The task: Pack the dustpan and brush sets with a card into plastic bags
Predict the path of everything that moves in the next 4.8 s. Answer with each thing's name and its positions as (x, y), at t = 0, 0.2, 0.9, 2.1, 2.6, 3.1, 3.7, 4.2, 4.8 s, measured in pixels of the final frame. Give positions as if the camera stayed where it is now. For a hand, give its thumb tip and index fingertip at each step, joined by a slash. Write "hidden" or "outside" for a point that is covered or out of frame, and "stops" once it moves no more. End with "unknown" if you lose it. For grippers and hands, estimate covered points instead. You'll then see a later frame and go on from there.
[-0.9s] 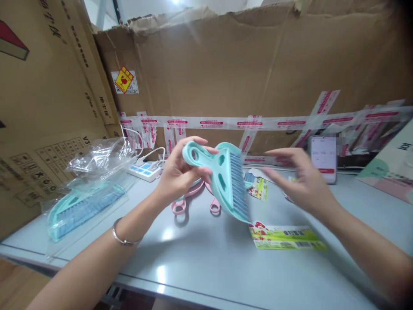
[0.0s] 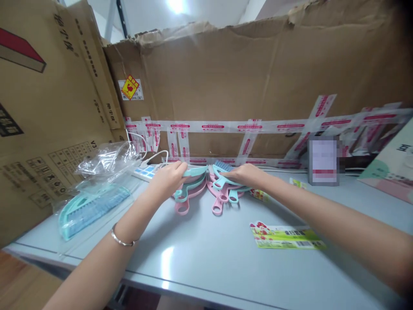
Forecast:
teal dustpan: (192, 174) (193, 174) (212, 231) (204, 164) (215, 173) (215, 175) (195, 160) (191, 159) (205, 167)
teal brush: (224, 174) (226, 175) (240, 182) (240, 182) (240, 182) (240, 182) (240, 182) (225, 178) (268, 151)
green printed card with white back: (272, 179) (272, 179) (272, 179) (272, 179) (269, 176) (265, 173) (289, 183) (304, 195) (304, 195)
left hand: (186, 176)/(183, 177) (180, 180)/(183, 183) (188, 183)/(166, 160) (189, 164)/(187, 157) (196, 171)/(196, 165) (197, 172)/(198, 165) (180, 160)/(178, 154) (176, 159)/(174, 154) (188, 166)/(188, 153)

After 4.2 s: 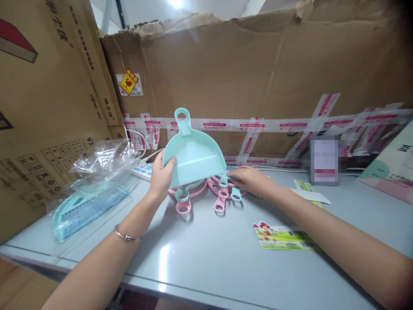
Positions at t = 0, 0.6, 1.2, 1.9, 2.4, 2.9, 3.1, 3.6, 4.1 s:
teal dustpan: (192, 158) (207, 166) (217, 177) (228, 196) (228, 195) (222, 199) (221, 198) (219, 189) (216, 187)
teal brush: (228, 177) (281, 149) (216, 176) (225, 191) (226, 190) (222, 193) (222, 192) (220, 186) (219, 184)
green printed card with white back: (312, 196) (312, 196) (312, 196) (312, 196) (312, 196) (312, 196) (312, 196) (312, 196) (281, 184)
left hand: (177, 158)/(174, 152) (190, 165)/(189, 151) (198, 166)/(201, 159) (219, 187)/(214, 178) (211, 176)/(209, 175) (211, 180)/(211, 179) (212, 180)/(209, 175) (211, 180)/(205, 170) (210, 178)/(203, 169)
right hand: (233, 179)/(225, 179) (297, 127)/(289, 131) (226, 161)/(225, 165) (239, 175)/(239, 174) (216, 169)/(219, 170) (216, 168)/(217, 172) (216, 167)/(214, 169) (290, 181)/(285, 177) (293, 187)/(291, 189)

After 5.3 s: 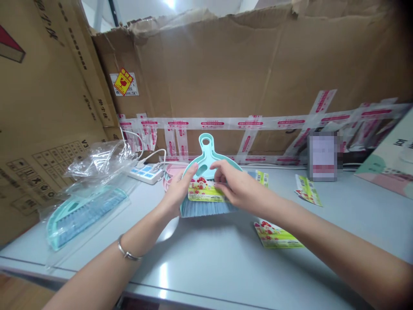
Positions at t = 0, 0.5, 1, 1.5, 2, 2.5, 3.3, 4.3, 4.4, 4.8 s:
teal dustpan: (209, 183) (204, 165) (227, 176) (233, 192) (231, 208) (239, 193) (239, 185) (239, 192) (240, 192) (237, 197)
teal brush: (208, 181) (204, 167) (228, 178) (234, 193) (234, 209) (240, 194) (240, 187) (240, 193) (240, 193) (238, 198)
green printed card with white back: (208, 190) (209, 167) (231, 182) (244, 198) (248, 211) (253, 193) (253, 189) (247, 191) (249, 192) (246, 195)
clear plastic bag: (98, 161) (98, 161) (98, 161) (104, 146) (168, 144) (200, 159) (201, 159) (190, 170) (189, 170) (195, 167)
left hand: (199, 164)/(204, 168) (199, 168)/(191, 163) (156, 149)/(154, 146) (121, 152)/(120, 139) (168, 158)/(177, 142) (190, 174)/(204, 164) (188, 165)/(186, 161) (202, 191)/(211, 190) (196, 190)/(205, 187) (199, 183)/(202, 181)
right hand: (217, 183)/(208, 174) (237, 170)/(256, 157) (229, 178)/(231, 170) (236, 191)/(235, 179) (238, 202)/(228, 195) (242, 189)/(238, 183) (242, 188)/(240, 180) (240, 191)/(239, 184) (239, 192)/(239, 184) (237, 195)/(237, 188)

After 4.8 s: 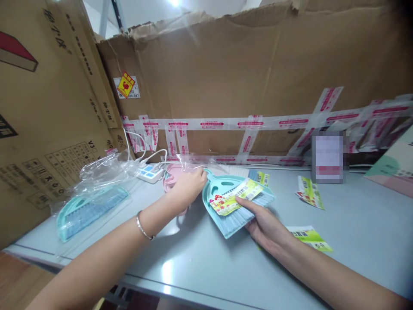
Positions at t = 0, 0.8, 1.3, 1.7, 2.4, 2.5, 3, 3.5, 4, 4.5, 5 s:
teal dustpan: (234, 198) (237, 190) (233, 197) (237, 191) (225, 193) (224, 191) (219, 192) (217, 190) (227, 181) (223, 175) (221, 178)
teal brush: (234, 199) (237, 192) (234, 198) (238, 193) (225, 194) (223, 192) (218, 193) (216, 191) (225, 182) (221, 176) (220, 179)
green printed card with white back: (236, 197) (242, 196) (239, 204) (245, 198) (226, 198) (224, 197) (217, 196) (217, 193) (227, 182) (221, 178) (224, 182)
clear plastic bag: (194, 168) (198, 165) (198, 167) (204, 163) (211, 170) (211, 170) (213, 174) (214, 181) (224, 186) (221, 184) (220, 188)
left hand: (197, 183)/(200, 182) (171, 181)/(169, 177) (182, 164)/(188, 169) (204, 178)/(209, 172) (212, 201)/(206, 184) (210, 202)/(206, 183) (204, 191)/(200, 184) (201, 189)/(201, 188) (208, 198)/(208, 178) (204, 192)/(202, 189) (207, 210)/(204, 176)
right hand: (234, 196)/(235, 189) (237, 192)/(237, 183) (236, 196)/(236, 185) (239, 191)/(239, 184) (246, 186)/(252, 183) (244, 185)/(245, 180) (237, 191)/(237, 191) (235, 193)/(232, 192) (242, 188)/(242, 188) (238, 192)/(240, 189) (239, 194)/(242, 193)

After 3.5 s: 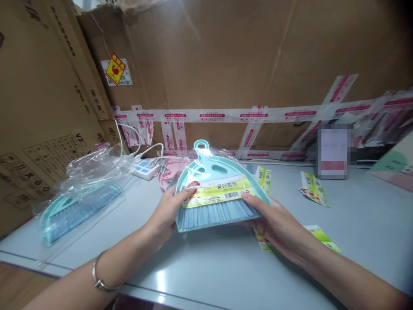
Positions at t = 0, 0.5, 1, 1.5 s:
teal dustpan: (217, 188) (228, 178) (224, 171) (222, 175)
teal brush: (217, 189) (227, 180) (223, 173) (222, 176)
green printed card with white back: (217, 191) (228, 179) (222, 175) (225, 179)
clear plastic bag: (214, 179) (225, 184) (222, 182) (222, 187)
left hand: (200, 188)/(199, 186) (209, 199)/(207, 176) (203, 192)/(201, 187) (207, 212)/(204, 173)
right hand: (239, 193)/(234, 191) (245, 186)/(245, 186) (242, 191)/(243, 187) (243, 193)/(245, 192)

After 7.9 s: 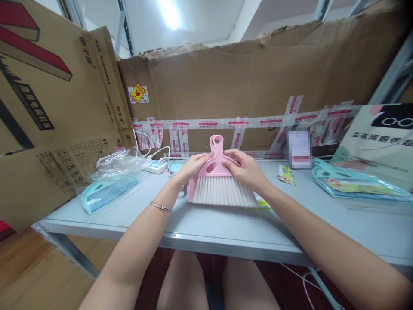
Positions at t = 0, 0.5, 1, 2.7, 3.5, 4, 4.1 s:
pink dustpan: (217, 177) (218, 177) (221, 177) (217, 174) (216, 166) stops
pink brush with white bristles: (221, 177) (220, 176) (220, 175) (218, 173) (216, 164) stops
green printed card with barcode: (263, 202) (263, 202) (263, 202) (263, 202) (269, 203) (263, 192) (249, 181)
left hand: (213, 156)/(216, 158) (220, 159)/(220, 161) (217, 160)/(217, 162) (215, 160)/(216, 160) (206, 157)/(205, 151) stops
right hand: (223, 160)/(221, 157) (224, 159)/(223, 153) (225, 159)/(225, 161) (222, 163)/(221, 162) (259, 211)/(259, 199) (254, 190)/(255, 184) (242, 177)/(242, 171)

